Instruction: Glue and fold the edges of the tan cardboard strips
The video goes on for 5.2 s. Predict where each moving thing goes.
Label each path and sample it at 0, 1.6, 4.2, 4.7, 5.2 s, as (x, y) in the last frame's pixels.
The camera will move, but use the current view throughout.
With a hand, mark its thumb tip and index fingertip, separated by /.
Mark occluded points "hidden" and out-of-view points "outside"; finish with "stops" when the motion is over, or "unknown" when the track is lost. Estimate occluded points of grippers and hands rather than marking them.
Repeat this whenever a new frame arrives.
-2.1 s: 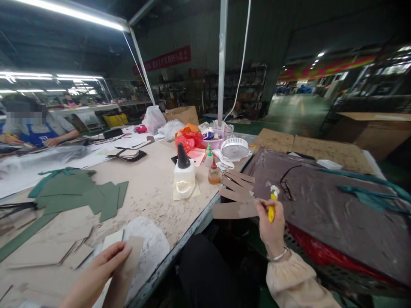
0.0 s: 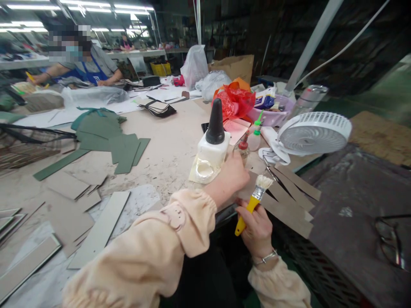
yellow-handled glue brush: (251, 206) (234, 242) (223, 199) (217, 209) (214, 222)
stained tan cardboard strip: hidden (177, 236) (53, 224) stops
right hand: (243, 214)/(233, 208) (209, 254)/(219, 258) (216, 204)/(210, 204) (206, 213)/(203, 211) (209, 227)/(205, 222)

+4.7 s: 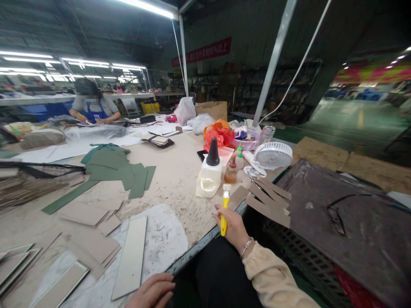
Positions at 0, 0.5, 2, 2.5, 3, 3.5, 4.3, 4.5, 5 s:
yellow-handled glue brush: (225, 211) (226, 219) (163, 209) (155, 223) (153, 229) (142, 246) (142, 250) (151, 244) (177, 225)
pale green backing strip: (131, 256) (131, 256) (156, 254) (143, 259) (154, 256) (153, 256) (154, 259) (155, 259) (162, 252)
right hand: (217, 216)/(215, 215) (223, 224)/(219, 220) (158, 210)/(155, 210) (153, 220)/(148, 225) (149, 224)/(148, 232) (135, 243)/(139, 250) (139, 247)/(140, 253) (147, 241)/(149, 245) (171, 224)/(174, 227)

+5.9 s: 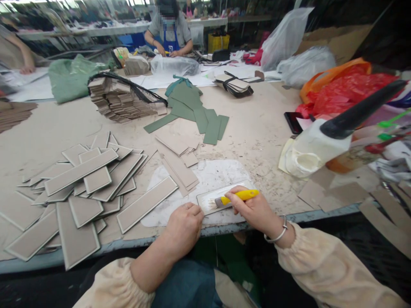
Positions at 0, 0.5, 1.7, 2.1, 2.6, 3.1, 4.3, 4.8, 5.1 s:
yellow-handled glue brush: (234, 198) (269, 184) (263, 186) (269, 185) (268, 186) (276, 183) (265, 173) (264, 167) (262, 175)
pale green backing strip: (222, 199) (228, 197) (227, 198) (228, 198) (228, 197) (228, 200) (228, 204) stops
stained tan cardboard strip: (180, 170) (180, 170) (180, 170) (180, 170) (180, 170) (180, 170) (178, 167) (186, 189) (222, 199)
left hand: (201, 219)/(202, 223) (200, 218)/(202, 221) (202, 217)/(201, 224) (201, 217)/(200, 223) (201, 217)/(200, 224) (202, 221)/(200, 223) (152, 137)/(152, 139) (190, 172)/(188, 168) (211, 178)/(211, 176)
right hand: (229, 194)/(227, 200) (263, 180)/(261, 186) (256, 182)/(254, 190) (260, 181)/(258, 188) (260, 182)/(258, 189) (269, 178)/(269, 182) (258, 170)/(254, 167) (252, 178)/(254, 173) (249, 188)/(255, 188)

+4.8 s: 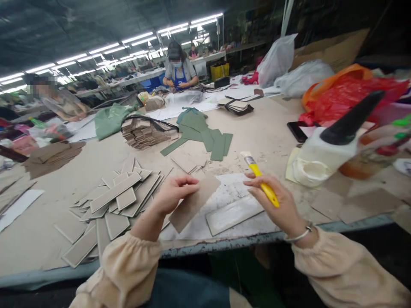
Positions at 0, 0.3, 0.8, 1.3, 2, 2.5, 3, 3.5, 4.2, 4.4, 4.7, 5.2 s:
yellow-handled glue brush: (261, 180) (262, 187) (278, 190) (270, 194) (267, 194) (266, 193) (267, 193) (267, 193) (267, 194) (265, 193) stops
stained tan cardboard strip: (195, 203) (226, 210) (238, 208) (235, 212) (234, 213) (234, 213) (234, 213) (234, 212) (234, 213) stops
left hand: (198, 188)/(197, 185) (216, 192)/(217, 190) (207, 233)/(211, 234) (209, 234)/(213, 236) stops
right hand: (251, 191)/(253, 185) (251, 200)/(257, 200) (266, 198)/(275, 198) (259, 204)/(268, 203) (258, 203)/(263, 200) (258, 202)/(262, 200) (258, 202)/(262, 199) (258, 202)/(261, 199) (258, 202)/(261, 199) stops

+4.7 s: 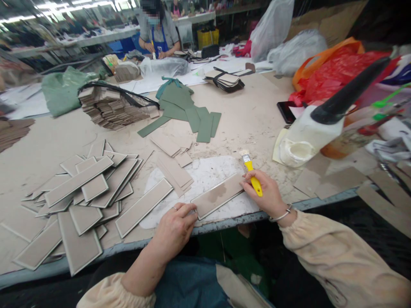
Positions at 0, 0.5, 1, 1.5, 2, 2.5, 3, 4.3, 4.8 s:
left hand: (195, 218)/(199, 219) (195, 219)/(200, 219) (195, 219)/(199, 219) (195, 219)/(200, 220) (195, 219)/(200, 218) (195, 218)/(200, 218) (194, 215)/(199, 216) (192, 211)/(188, 198) (192, 211)/(187, 196)

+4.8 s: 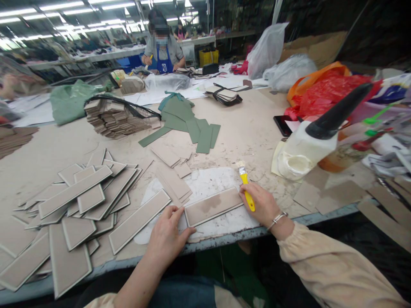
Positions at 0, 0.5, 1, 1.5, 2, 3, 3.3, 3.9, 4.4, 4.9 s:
yellow-handled glue brush: (246, 187) (245, 186) (244, 187) (242, 187) (242, 188) (235, 184) (227, 182) (220, 183) stops
pale green backing strip: (214, 207) (214, 205) (212, 207) (211, 207) (210, 210) (204, 223) (211, 229) (203, 227) stops
stained tan cardboard strip: (214, 206) (214, 204) (212, 206) (211, 206) (210, 209) (204, 223) (211, 229) (203, 227) stops
left hand: (190, 226)/(185, 208) (226, 234)/(228, 206) (236, 231)/(231, 202) (230, 223)/(224, 198) (220, 217)/(215, 198) (210, 200)/(212, 201) (202, 197)/(207, 201) (194, 194)/(199, 195) (193, 191)/(203, 193) (204, 201)/(210, 199)
right hand: (244, 194)/(240, 194) (242, 194)/(240, 193) (241, 194)/(239, 193) (241, 194)/(239, 193) (237, 196)/(237, 194) (226, 196)/(228, 192) (215, 195)/(219, 188) (210, 194)/(214, 188) (208, 193)/(216, 187) (209, 192)/(218, 185)

